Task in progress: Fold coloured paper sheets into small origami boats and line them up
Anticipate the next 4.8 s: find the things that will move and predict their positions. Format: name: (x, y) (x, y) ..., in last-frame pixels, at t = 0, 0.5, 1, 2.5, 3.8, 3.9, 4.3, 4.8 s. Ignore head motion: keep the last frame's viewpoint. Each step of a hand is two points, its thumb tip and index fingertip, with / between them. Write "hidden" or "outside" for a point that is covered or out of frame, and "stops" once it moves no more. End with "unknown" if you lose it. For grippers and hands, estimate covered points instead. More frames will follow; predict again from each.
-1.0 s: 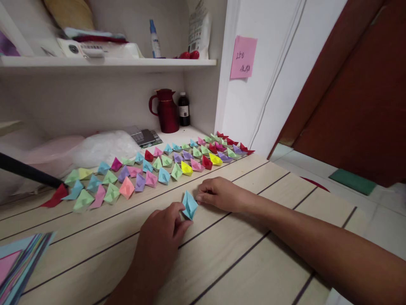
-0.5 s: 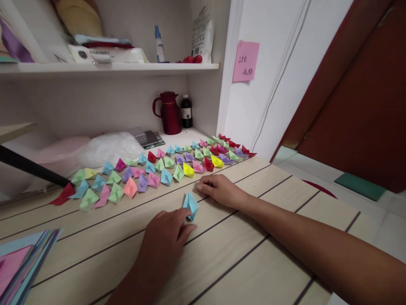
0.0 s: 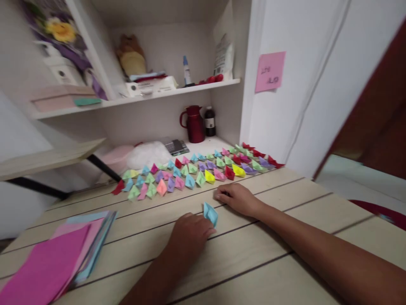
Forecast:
light blue origami boat: (210, 214) (207, 217) (179, 223) (146, 251) stops
left hand: (215, 230)/(210, 236) (215, 234)/(212, 237) (183, 237)/(184, 243) (110, 204)/(113, 208) (128, 263)/(131, 243) (126, 266)/(126, 241) (129, 279)/(133, 255) (140, 280)/(137, 263)

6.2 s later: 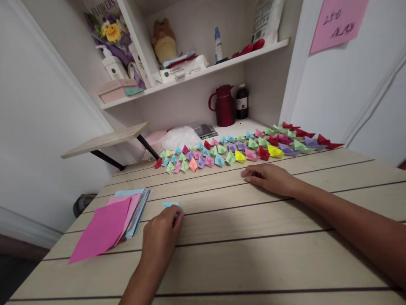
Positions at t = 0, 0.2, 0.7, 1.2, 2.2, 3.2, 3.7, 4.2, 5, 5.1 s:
light blue origami boat: (171, 207) (172, 208) (174, 207) (156, 181) (155, 170) (161, 172) stops
left hand: (180, 215)/(180, 218) (174, 223)/(176, 219) (174, 225)/(174, 217) (154, 191)/(155, 191) (152, 175)/(155, 177) (157, 178)/(159, 179) (157, 177)/(160, 178) (157, 177)/(157, 175) (158, 177)/(159, 179) (158, 177)/(160, 178)

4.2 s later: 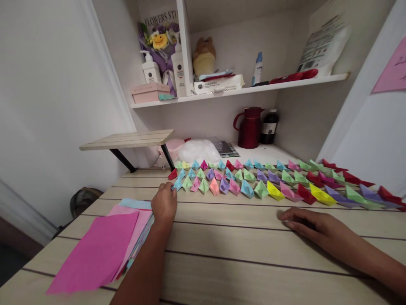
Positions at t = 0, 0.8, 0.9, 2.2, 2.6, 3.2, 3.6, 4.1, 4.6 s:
left hand: (173, 190)/(173, 188) (174, 191)/(174, 192) (174, 191)/(174, 192) (264, 250)/(264, 252) (238, 238)/(243, 230) (215, 218)/(223, 210) (204, 210)/(210, 203) (196, 204)/(201, 198) outside/(88, 279)
right hand: (288, 223)/(281, 220) (287, 224)/(281, 221) (288, 224)/(282, 221) (285, 218)/(279, 216) (282, 222)/(275, 218) (282, 213)/(281, 216) (280, 211)/(284, 220) stops

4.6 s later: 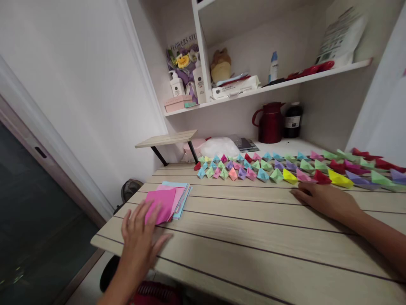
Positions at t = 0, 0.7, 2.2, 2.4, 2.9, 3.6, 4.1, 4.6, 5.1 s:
magenta paper sheet: (160, 205) (160, 205) (276, 206) (279, 211) (277, 210) (271, 188) (265, 191) (262, 193) (260, 190)
left hand: (164, 230)/(161, 207) (159, 224)/(167, 204) (275, 199)/(273, 199) (274, 199)/(273, 200) (266, 192)/(263, 189) (272, 195)/(254, 175) (259, 188)/(255, 184) (267, 195)/(254, 180) (263, 193)/(251, 178)
right hand: (294, 191)/(302, 197) (293, 191)/(299, 194) (287, 179)/(274, 180) (291, 175)/(280, 179) (287, 192)/(296, 196) (293, 178)/(299, 180) (290, 191)/(283, 171) (282, 193)/(276, 181) (282, 194)/(276, 182)

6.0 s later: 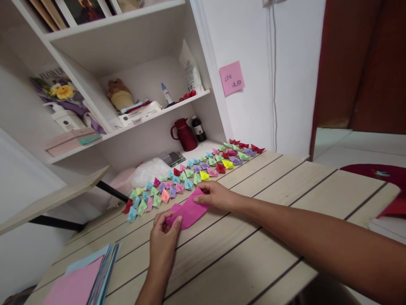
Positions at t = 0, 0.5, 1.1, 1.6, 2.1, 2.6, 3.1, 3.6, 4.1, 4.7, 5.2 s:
magenta paper sheet: (187, 211) (189, 216) (188, 217) (185, 203) (180, 212) (182, 217) (181, 218) (180, 218) (175, 216) stops
left hand: (182, 216)/(175, 215) (183, 217)/(178, 219) (177, 215)/(174, 217) (175, 216)/(184, 217) (176, 213)/(183, 213) (178, 214)/(180, 206) (178, 213)/(180, 203) (177, 213)/(179, 204) (177, 212)/(181, 205) (184, 216)/(187, 211) (190, 218)/(189, 214)
right hand: (194, 202)/(200, 201) (195, 210)/(195, 202) (194, 212)/(195, 204) (198, 201)/(197, 203) (192, 220)/(192, 223) (190, 222)/(181, 215) (193, 217)/(194, 220) (194, 214)/(183, 211) (192, 217)/(194, 214) (194, 206)/(195, 206) (195, 203)/(195, 204)

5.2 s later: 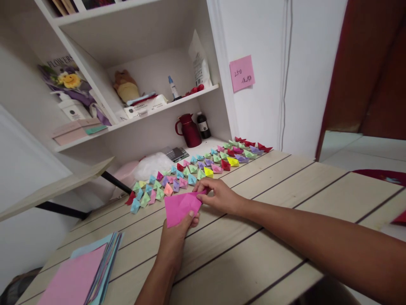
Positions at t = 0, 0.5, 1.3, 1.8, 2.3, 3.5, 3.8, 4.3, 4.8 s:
magenta paper sheet: (182, 208) (183, 206) (188, 209) (193, 213) (196, 205) (183, 209) (187, 212) (183, 208) (187, 207)
left hand: (194, 211)/(193, 208) (194, 210)/(193, 212) (197, 216)/(198, 220) (196, 218)/(197, 219) (195, 214)/(192, 217) (183, 208)/(183, 205) (183, 208)/(182, 205) (184, 208)/(183, 204) (189, 209)/(187, 202)
right hand: (199, 197)/(200, 198) (197, 207)/(190, 183) (197, 209)/(188, 189) (201, 218)/(196, 204) (199, 209)/(201, 207) (194, 215)/(194, 214) (194, 213)/(190, 203) (194, 214)/(195, 212) (197, 202)/(200, 202)

